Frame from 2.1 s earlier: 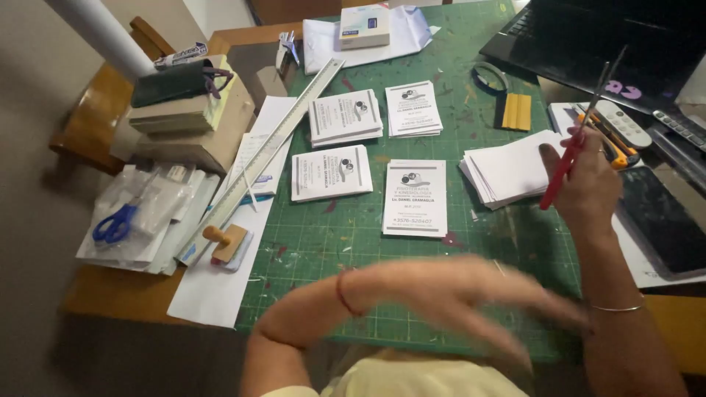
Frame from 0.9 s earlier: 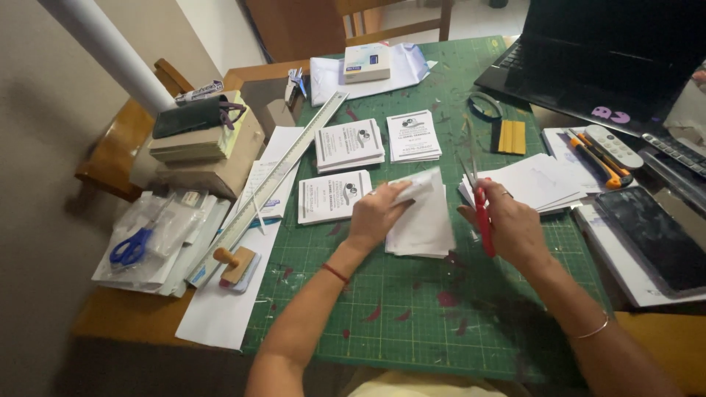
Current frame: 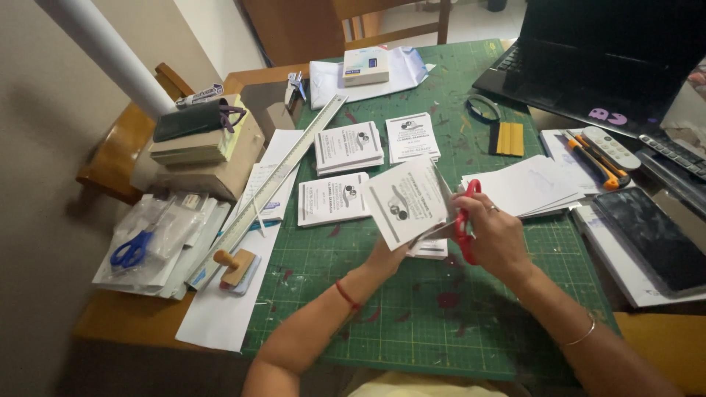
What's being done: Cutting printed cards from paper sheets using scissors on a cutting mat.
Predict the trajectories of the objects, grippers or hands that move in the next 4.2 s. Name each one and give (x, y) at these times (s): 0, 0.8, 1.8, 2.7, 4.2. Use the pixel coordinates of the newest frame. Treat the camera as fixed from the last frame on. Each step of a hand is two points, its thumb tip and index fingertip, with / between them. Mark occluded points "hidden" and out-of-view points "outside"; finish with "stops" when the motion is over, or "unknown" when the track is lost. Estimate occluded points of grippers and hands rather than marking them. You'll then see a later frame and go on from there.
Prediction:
red-handled scissors: (461, 210) (496, 209) (492, 195) (462, 234) (457, 235)
folded printed paper sheet: (408, 203) (445, 200) (421, 184) (406, 206) (412, 209)
left hand: (426, 224)/(413, 201) (405, 189)/(421, 204) (383, 220)/(405, 177) (381, 215)/(397, 179) (386, 218)/(403, 182)
right hand: (461, 230)/(453, 201) (469, 214)/(476, 199) (470, 214)/(474, 199) (461, 261)/(462, 253) (456, 261)/(458, 253)

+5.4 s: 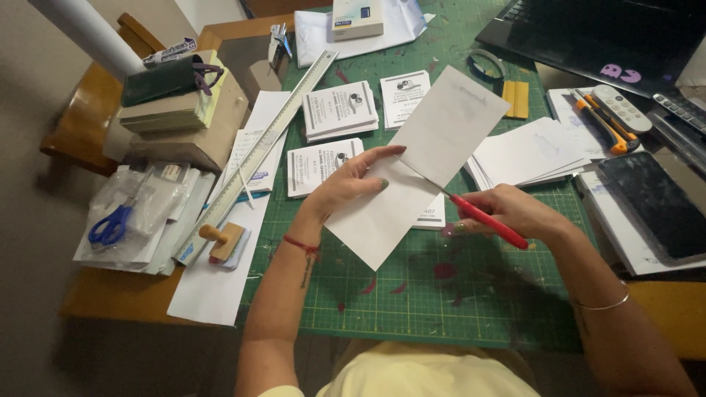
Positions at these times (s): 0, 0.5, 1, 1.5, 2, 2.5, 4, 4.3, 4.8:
red-handled scissors: (459, 201) (458, 198) (459, 200) (461, 198) (468, 193) (547, 151) (558, 137) outside (685, 126)
folded printed paper sheet: (417, 174) (410, 174) (410, 179) (422, 177) (388, 186) (436, 200) (450, 151) (517, 130) (535, 151)
left hand: (381, 190)/(398, 150) (382, 187)/(396, 139) (387, 196)/(403, 143) (396, 191)/(407, 138) (382, 179)/(387, 121) (410, 214)/(433, 171) (421, 165)/(418, 141) (476, 135)/(483, 104) (495, 144)/(508, 115)
right hand: (460, 226)/(462, 224) (463, 224)/(465, 223) (461, 223)/(464, 225) (466, 221)/(466, 220) (467, 210)/(466, 210) (493, 149)/(496, 138) (526, 144)/(524, 136) (672, 108)/(675, 106) (627, 113)/(637, 108)

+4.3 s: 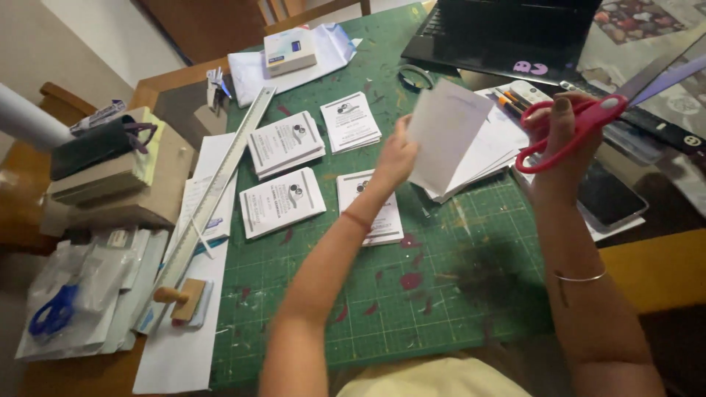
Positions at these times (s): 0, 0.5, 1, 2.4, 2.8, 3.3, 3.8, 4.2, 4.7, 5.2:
red-handled scissors: (601, 110) (572, 112) (557, 117) (450, 153) (431, 170) (422, 175) (461, 147) (478, 139) (448, 167) (448, 173)
folded printed paper sheet: (447, 135) (467, 151) (414, 172) stops
folded printed paper sheet: (371, 210) (371, 210) (371, 210) (366, 203) (374, 176) (367, 159) (376, 153) (389, 149) (373, 192) (363, 248)
left hand: (411, 146)/(412, 116) (431, 150)/(437, 122) (471, 396)/(593, 339) (360, 202)/(359, 180) (352, 184)/(350, 169) (347, 186)/(342, 168) (346, 191)/(346, 178) (344, 190)/(345, 172) (317, 184)/(335, 158) (348, 204)/(363, 196)
right hand: (558, 99)/(562, 96) (524, 109)/(532, 102) (519, 112)/(524, 105) (419, 171)/(427, 158) (405, 189)/(407, 170) (401, 200)/(409, 160) (428, 160)/(451, 122) (445, 153)/(466, 129) (426, 191)/(424, 154) (426, 200)/(414, 170)

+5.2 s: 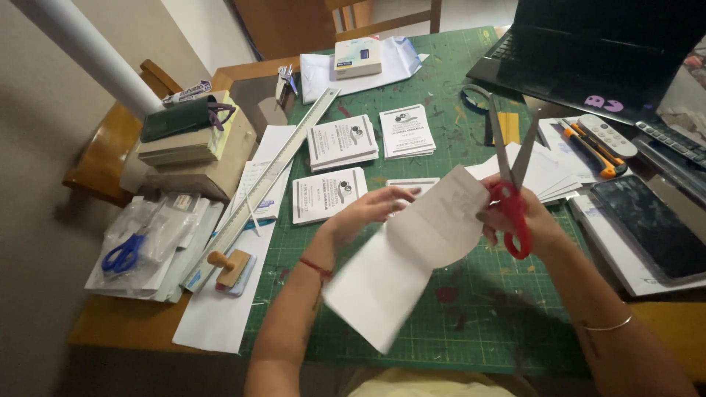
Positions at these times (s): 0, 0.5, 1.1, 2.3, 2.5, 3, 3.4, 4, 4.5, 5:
red-handled scissors: (511, 193) (528, 180) (535, 167) (461, 227) (459, 226) (459, 227) (459, 223) stops
folded printed paper sheet: (410, 251) (431, 216) (427, 206) (410, 188) (411, 189) (413, 190) (413, 190) (413, 189) (398, 211) (413, 205)
left hand: (404, 206)/(417, 202) (366, 177)/(402, 188) (400, 214)/(405, 178) (377, 204)/(388, 163) (380, 203)/(390, 162) (382, 206)/(392, 163) (381, 205)/(390, 162) (383, 204)/(392, 161) (384, 204)/(393, 162) (394, 210)/(402, 169)
right hand: (483, 216)/(475, 185) (494, 197)/(502, 166) (502, 182)/(513, 160) (461, 250)/(456, 239) (459, 250)/(457, 244) (460, 249)/(458, 246) (463, 245)/(463, 244) (467, 242)/(467, 244) stops

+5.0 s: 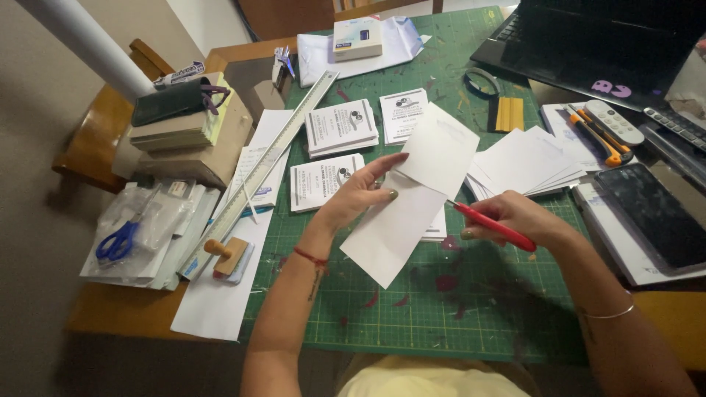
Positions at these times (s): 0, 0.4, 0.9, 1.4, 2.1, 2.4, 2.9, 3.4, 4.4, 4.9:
red-handled scissors: (464, 210) (464, 210) (465, 211) (460, 211) (536, 157) (555, 145) (481, 180) (537, 152) (655, 138) (640, 139)
folded printed paper sheet: (414, 193) (411, 194) (413, 195) (411, 202) (431, 200) (451, 206) (452, 207) (487, 153) (541, 152) (541, 152)
left hand: (394, 198)/(403, 156) (397, 200)/(405, 155) (395, 202)/(407, 159) (395, 205)/(409, 161) (401, 211)/(418, 167) (407, 215)/(431, 183) (406, 183)/(392, 134) (431, 190)/(431, 167) (483, 168)/(481, 146) (575, 305)/(621, 263)
right hand: (468, 231)/(467, 232) (468, 233)/(466, 233) (470, 234)/(466, 232) (467, 234)/(465, 233) (507, 156)/(494, 157) (516, 164)/(522, 140) (451, 207)/(455, 194) (492, 168)/(495, 166) (603, 129)/(611, 128) (594, 133)/(596, 131)

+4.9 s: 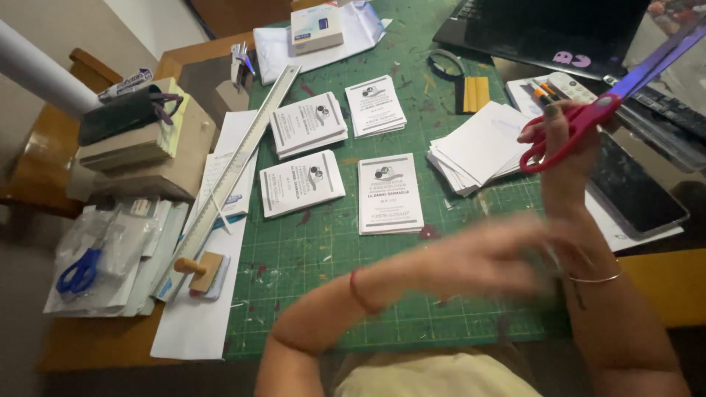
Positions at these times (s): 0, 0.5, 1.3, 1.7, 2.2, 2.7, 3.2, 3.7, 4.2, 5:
red-handled scissors: (596, 110) (576, 113) (522, 125) (498, 133) (463, 166) (461, 176) (486, 143) (449, 196) (438, 197) (434, 199)
folded printed paper sheet: (389, 193) (389, 193) (388, 193) (389, 189) (410, 183) (391, 198) (351, 203) (351, 155) (372, 168) (380, 176)
left hand: (543, 285)/(584, 238) (522, 370)/(587, 316) (402, 215)/(398, 173) (384, 177)/(386, 154) (358, 164)/(362, 125) (380, 179)/(387, 171) (343, 155)/(334, 148) (330, 155)/(326, 132) (358, 179)/(349, 134) (365, 181)/(361, 139)
right hand: (552, 107)/(555, 106) (527, 117)/(531, 112) (484, 133)/(487, 131) (461, 151)/(465, 145) (435, 188)/(433, 166) (438, 190)/(436, 166) (456, 164)/(464, 147) (446, 217)/(444, 214) (435, 219)/(435, 214) (434, 219)/(436, 215)

